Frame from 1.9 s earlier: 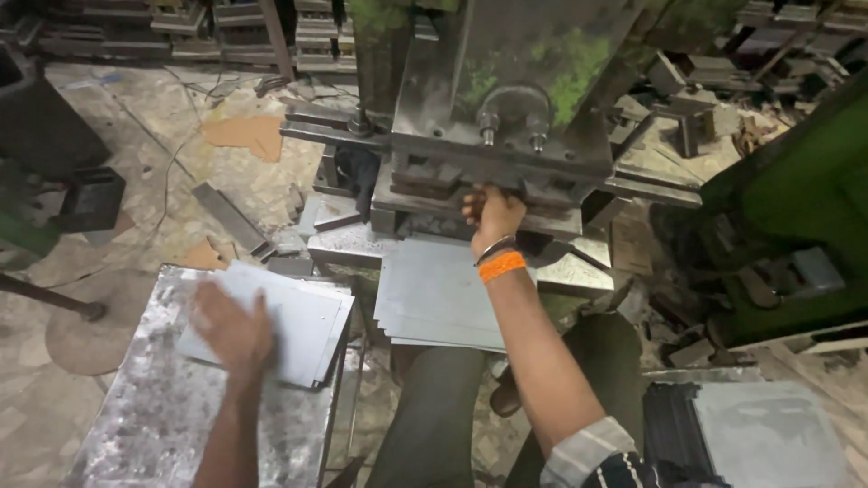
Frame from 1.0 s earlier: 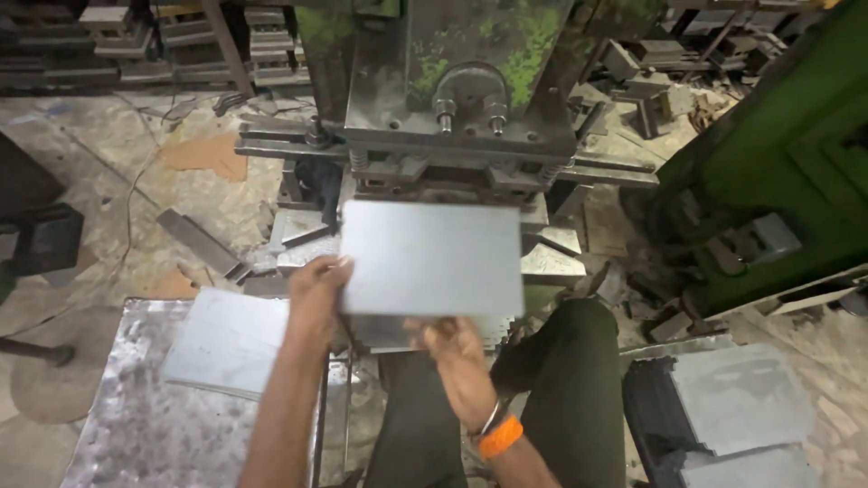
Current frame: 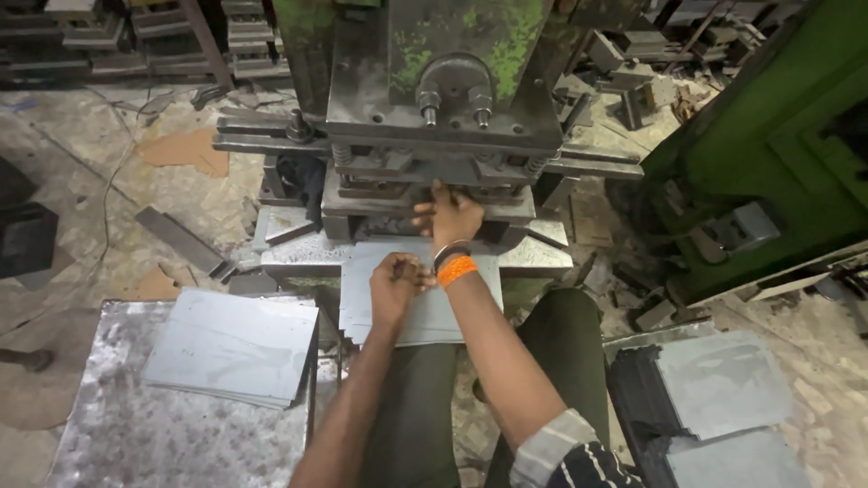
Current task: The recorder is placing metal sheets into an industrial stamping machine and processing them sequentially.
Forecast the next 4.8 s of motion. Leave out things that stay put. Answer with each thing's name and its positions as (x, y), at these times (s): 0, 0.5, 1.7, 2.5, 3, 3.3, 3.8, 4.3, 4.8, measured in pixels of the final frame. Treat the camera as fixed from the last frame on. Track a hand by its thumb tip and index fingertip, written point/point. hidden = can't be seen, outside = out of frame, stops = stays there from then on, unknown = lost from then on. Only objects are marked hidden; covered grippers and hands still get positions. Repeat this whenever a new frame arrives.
grey metal sheet: (445, 171) (441, 175) (412, 297) (421, 304) stops
grey metal sheet: (231, 344) (231, 344) (204, 342) (204, 359) (224, 362) (226, 356) (235, 371) (249, 359) (238, 366)
left hand: (412, 262)/(420, 260) (303, 271)/(305, 264) (114, 325)/(107, 329) (140, 321)/(98, 334) (174, 341)/(138, 353) (159, 328)/(139, 338) (163, 346)/(157, 348) (173, 336)/(156, 341) (161, 352)/(145, 355)
right hand: (435, 185)/(435, 195) (436, 192)/(432, 203) (441, 326)/(437, 362) (347, 389)/(349, 391) (298, 430)/(275, 386) (311, 414)/(288, 373) (305, 386)/(310, 384) (316, 369)/(324, 370) (320, 365)/(320, 367)

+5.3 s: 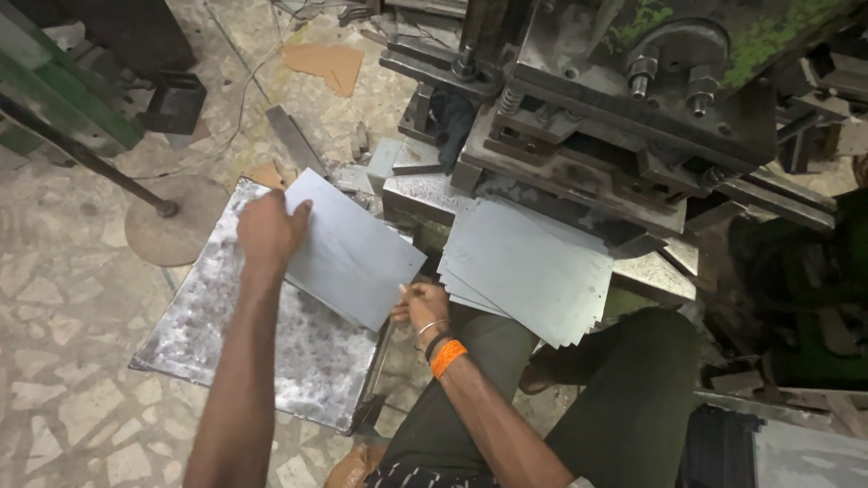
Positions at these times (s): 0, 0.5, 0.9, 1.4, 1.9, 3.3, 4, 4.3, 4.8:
grey metal sheet: (346, 251) (337, 253) (346, 259) (346, 259) (528, 220) (603, 149) (598, 147) (593, 156) (569, 208)
grey metal sheet: hidden hidden hidden hidden (340, 249) (340, 249) (340, 249) (340, 249) (314, 253)
left hand: (306, 206)/(282, 209) (386, 261)/(346, 238) (375, 262)/(335, 244) (304, 238)/(282, 221) (445, 223)/(444, 202) (476, 210)/(480, 208) (449, 202)/(453, 199) (407, 198)/(411, 195) (276, 218)/(244, 231)
right hand: (401, 289)/(404, 291) (394, 315)/(403, 303) (395, 318)/(409, 297) (357, 277)/(375, 258) (542, 301)/(550, 286) (587, 160)/(579, 174) (587, 161)/(577, 174) (584, 165)/(582, 166) (561, 248)/(550, 260)

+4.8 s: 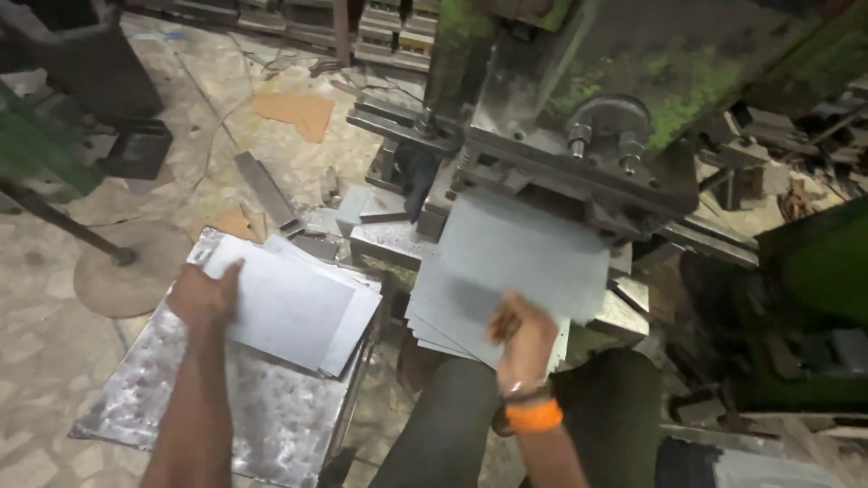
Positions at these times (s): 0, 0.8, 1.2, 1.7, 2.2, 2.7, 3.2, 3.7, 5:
grey metal sheet: (522, 255) (480, 313) (480, 313) (480, 313) (480, 313) (480, 313) (480, 313) hidden hidden
grey metal sheet: (278, 301) (524, 260) (537, 248) (549, 198) (558, 206) (560, 208) (551, 215) (490, 299) (528, 331)
grey metal sheet: hidden (298, 302) (298, 302) (298, 302) (298, 302) (298, 302) (298, 302) (293, 319) (302, 315)
left hand: (239, 266)/(205, 279) (445, 220)/(445, 223) (428, 246)/(441, 252) (447, 259)/(455, 262) (427, 253)/(434, 254) (410, 248)/(417, 248) (404, 252)/(410, 251) (249, 279)/(215, 289) (255, 276)/(225, 285)
right hand: (516, 293)/(506, 304) (529, 301)/(535, 318) (542, 282)/(539, 286) (536, 203)/(524, 207) (536, 221)/(528, 226) (539, 223)/(529, 229) (548, 224)/(544, 223) (516, 348)/(511, 349) (358, 389)/(342, 353)

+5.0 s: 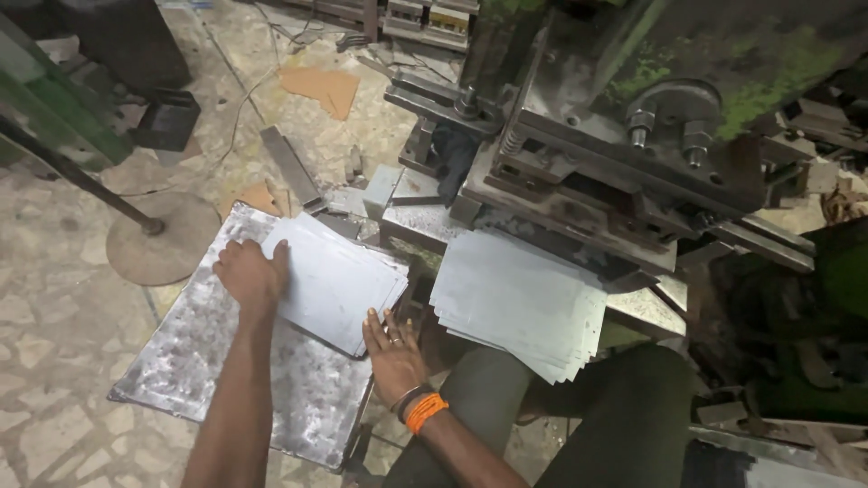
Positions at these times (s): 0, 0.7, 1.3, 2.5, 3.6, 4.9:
grey metal sheet: (330, 285) (441, 262) (576, 197) (589, 187) (554, 258) (505, 298)
grey metal sheet: hidden (314, 273) (314, 273) (314, 273) (326, 279) (598, 196)
left hand: (283, 244)/(254, 252) (357, 238)/(355, 230) (473, 220)/(481, 228) (431, 234)/(437, 234) (308, 253)/(245, 245) (474, 220)/(487, 228)
right hand: (383, 360)/(368, 324) (427, 350)/(442, 310) (577, 207)/(554, 207) (577, 203)/(569, 212) (534, 303)/(532, 305) (572, 198)/(557, 203)

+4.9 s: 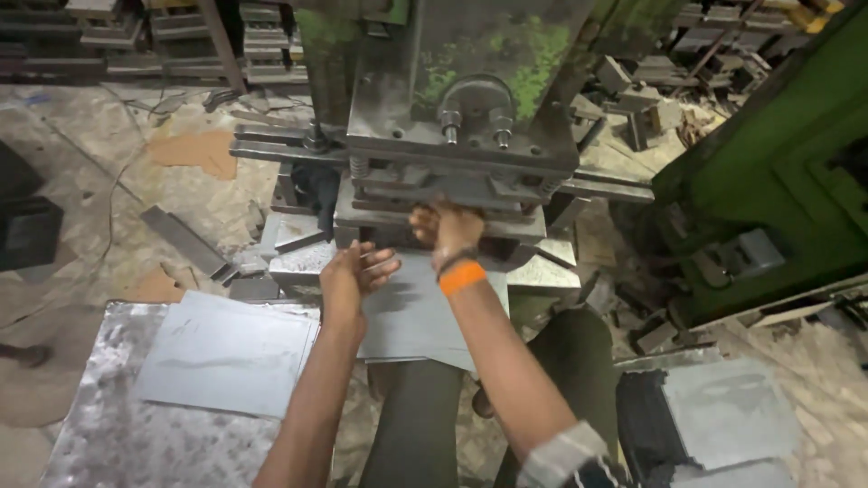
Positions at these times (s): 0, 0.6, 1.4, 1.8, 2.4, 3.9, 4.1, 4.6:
grey metal sheet: (454, 188) (459, 185) (437, 191) (439, 196) (448, 208) (464, 214) (464, 235) (410, 318)
grey metal sheet: (224, 358) (224, 358) (224, 358) (228, 355) (207, 295) (342, 283) (346, 288) (433, 267)
left hand: (352, 245)/(368, 249) (358, 252)/(368, 255) (266, 276)/(267, 279) (187, 330)/(123, 356) (88, 300)/(98, 315) (229, 276)/(230, 286) (233, 278)/(236, 288) (347, 244)/(349, 248)
right hand: (443, 196)/(432, 204) (443, 200)/(441, 211) (445, 212)/(439, 220) (449, 203)/(446, 209) (424, 270)/(419, 266) (448, 225)/(446, 231) (457, 280)/(449, 277) (438, 327)/(440, 309)

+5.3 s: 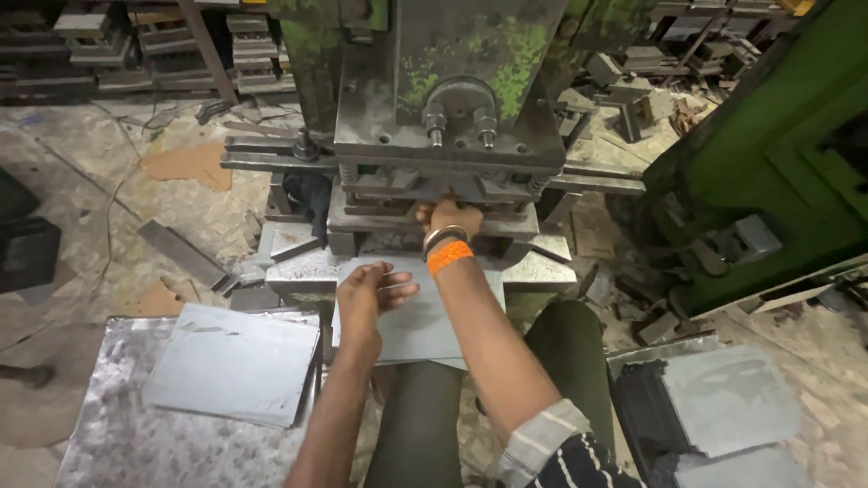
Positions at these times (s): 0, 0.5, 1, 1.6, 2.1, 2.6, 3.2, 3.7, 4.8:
grey metal sheet: (450, 188) (459, 192) (439, 197) (442, 206) (423, 276) (395, 333) stops
grey metal sheet: (231, 363) (231, 363) (231, 363) (231, 363) (182, 373) (411, 283) (444, 232) (446, 189) (445, 195)
left hand: (378, 266)/(388, 268) (349, 279)/(360, 280) (249, 305)/(253, 309) (240, 317)/(210, 315) (111, 351)/(92, 371) (343, 254)/(344, 269) (340, 259)/(367, 262) (354, 281)/(367, 279) (236, 307)/(237, 304)
right hand: (445, 199)/(441, 205) (452, 207)/(450, 218) (447, 214)/(442, 219) (452, 213)/(445, 216) (451, 308)/(438, 331) (427, 341)/(430, 312) (455, 252)/(458, 261) (444, 199)/(434, 202) (449, 209)/(442, 222)

